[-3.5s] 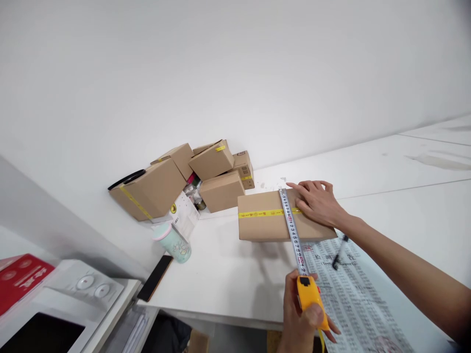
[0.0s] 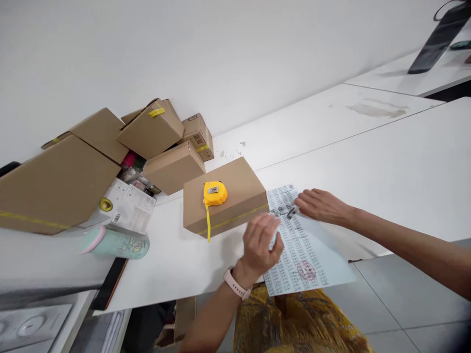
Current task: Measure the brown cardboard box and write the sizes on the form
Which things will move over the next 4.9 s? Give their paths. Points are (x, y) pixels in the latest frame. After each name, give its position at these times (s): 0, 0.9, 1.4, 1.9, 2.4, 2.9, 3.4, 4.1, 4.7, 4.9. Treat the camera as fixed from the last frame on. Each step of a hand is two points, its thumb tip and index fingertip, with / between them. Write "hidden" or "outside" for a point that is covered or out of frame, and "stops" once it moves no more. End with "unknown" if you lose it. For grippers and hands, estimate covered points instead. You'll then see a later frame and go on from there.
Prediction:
black and clear pen: (293, 210) (317, 182) (315, 186) (313, 188) (314, 187) stops
left hand: (276, 232)/(281, 218) (309, 234)/(301, 214) stops
right hand: (300, 203)/(300, 208) (293, 196)/(300, 201) stops

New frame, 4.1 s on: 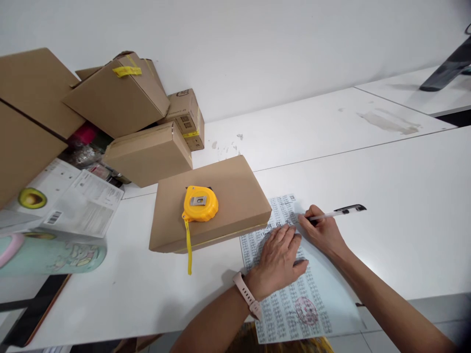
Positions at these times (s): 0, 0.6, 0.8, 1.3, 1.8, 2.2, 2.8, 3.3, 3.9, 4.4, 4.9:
yellow tape measure: (201, 203) (201, 203) (201, 203) (201, 203) (201, 203) (201, 203) (201, 203) (202, 198) (206, 296) (108, 226) (129, 216)
black and clear pen: (335, 213) (338, 213) (336, 213) (335, 213) (336, 213) (335, 213) (311, 232) (265, 250) stops
left hand: (310, 262)/(303, 237) (310, 262)/(303, 237) (310, 262)/(302, 237) (309, 262)/(301, 237) (310, 262)/(301, 237) (310, 261)/(301, 237) (317, 269)/(311, 245) (220, 209)/(192, 190) outside/(197, 269) (82, 222)/(106, 215) (107, 211)/(130, 207)
right hand: (296, 215)/(308, 223) (298, 215)/(310, 223) (298, 215)/(310, 223) (300, 216)/(310, 223) (300, 216)/(310, 222) (301, 217)/(310, 222) (306, 215)/(295, 205) (377, 246)/(362, 220) (265, 315)/(276, 308) (251, 172)/(258, 186) (246, 174)/(252, 182)

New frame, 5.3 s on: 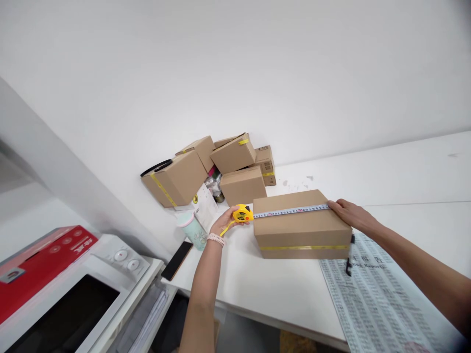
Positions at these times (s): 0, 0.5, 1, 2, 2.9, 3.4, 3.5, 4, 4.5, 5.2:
brown cardboard box with yellow tape: (300, 225) (300, 225) (300, 225) hidden (299, 219) (300, 217) (300, 218) (299, 217) (299, 218) (292, 203)
yellow tape measure: (243, 214) (253, 240) (319, 270) (313, 276) (258, 247) (309, 298) (311, 301) (319, 311) (319, 308) (328, 331)
left hand: (238, 206)/(247, 210) (256, 248)/(266, 227) (317, 260)/(327, 258) (317, 278)/(310, 260) (269, 252)/(259, 232) (323, 313)/(308, 274) (325, 315)/(310, 275) (336, 330)/(319, 285) (335, 326)/(320, 285) outside/(326, 306)

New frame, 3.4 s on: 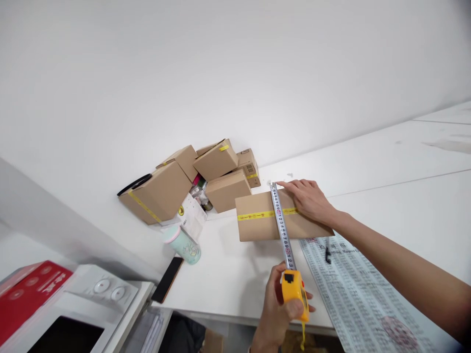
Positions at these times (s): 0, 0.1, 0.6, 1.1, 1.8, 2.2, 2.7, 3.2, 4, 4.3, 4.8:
brown cardboard box with yellow tape: (281, 215) (281, 215) (281, 215) (281, 216) (274, 202) stops
yellow tape measure: (294, 293) (296, 296) (303, 303) (304, 301) (314, 322) (324, 315) (276, 258) (267, 252) stops
black and clear pen: (327, 251) (327, 251) (327, 251) (327, 251) (327, 251) (327, 251) (339, 238) (467, 247) (417, 235) (408, 231) (403, 231)
left hand: (304, 306)/(291, 270) (306, 307)/(293, 271) (317, 320)/(302, 279) (317, 316)/(304, 278) outside/(311, 297) (343, 352)/(289, 263) (279, 267)/(272, 240) (336, 256)/(341, 251) (355, 248)/(348, 228) stops
right hand: (296, 193)/(277, 184) (295, 193)/(276, 184) (292, 193)/(275, 189) (292, 193)/(276, 190) (319, 210)/(310, 195) (330, 273)/(320, 267) (340, 236)/(332, 232) (444, 223)/(431, 234) (366, 231)/(374, 239) (364, 232)/(379, 243) (365, 234)/(380, 244)

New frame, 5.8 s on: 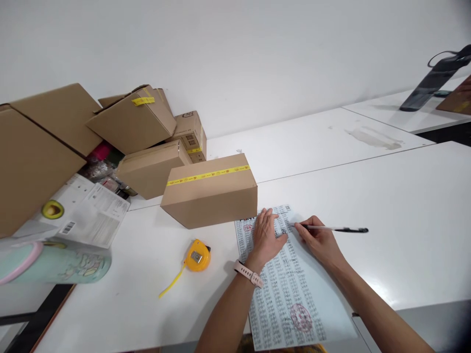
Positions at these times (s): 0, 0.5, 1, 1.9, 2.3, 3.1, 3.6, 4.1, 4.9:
black and clear pen: (331, 228) (323, 228) (320, 227) (320, 226) stops

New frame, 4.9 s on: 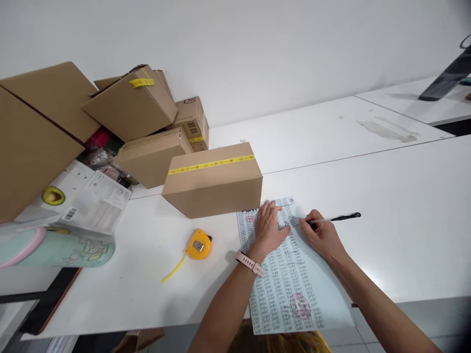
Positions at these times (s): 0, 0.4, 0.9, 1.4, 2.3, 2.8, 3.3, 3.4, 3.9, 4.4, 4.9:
brown cardboard box with yellow tape: (213, 180) (213, 180) (213, 180) (214, 188) (231, 240) (234, 242) (247, 250) stops
yellow tape measure: (199, 244) (199, 244) (199, 244) (196, 245) (144, 265) (143, 275) (180, 334) (222, 345) (133, 280) (140, 256) (146, 254)
black and clear pen: (330, 219) (334, 219) (293, 284) (293, 284) (283, 211) (296, 198) (327, 234) stops
left hand: (287, 227)/(284, 210) (287, 228)/(284, 210) (249, 244)/(248, 231) (201, 253)/(188, 240) (138, 273)/(146, 257) (139, 279)/(147, 269) outside/(169, 285) outside/(200, 282) (111, 296)/(137, 260) (123, 259)/(146, 243) (131, 255)/(152, 252)
right hand: (299, 219)/(309, 228) (300, 218)/(309, 226) (307, 219)/(295, 207) (229, 187)/(228, 169) (273, 216)/(271, 215) (292, 210)/(287, 203) (329, 261)/(298, 246) (283, 331)/(257, 327) (306, 194)/(313, 213) (279, 201)/(282, 216) (278, 204)/(276, 217)

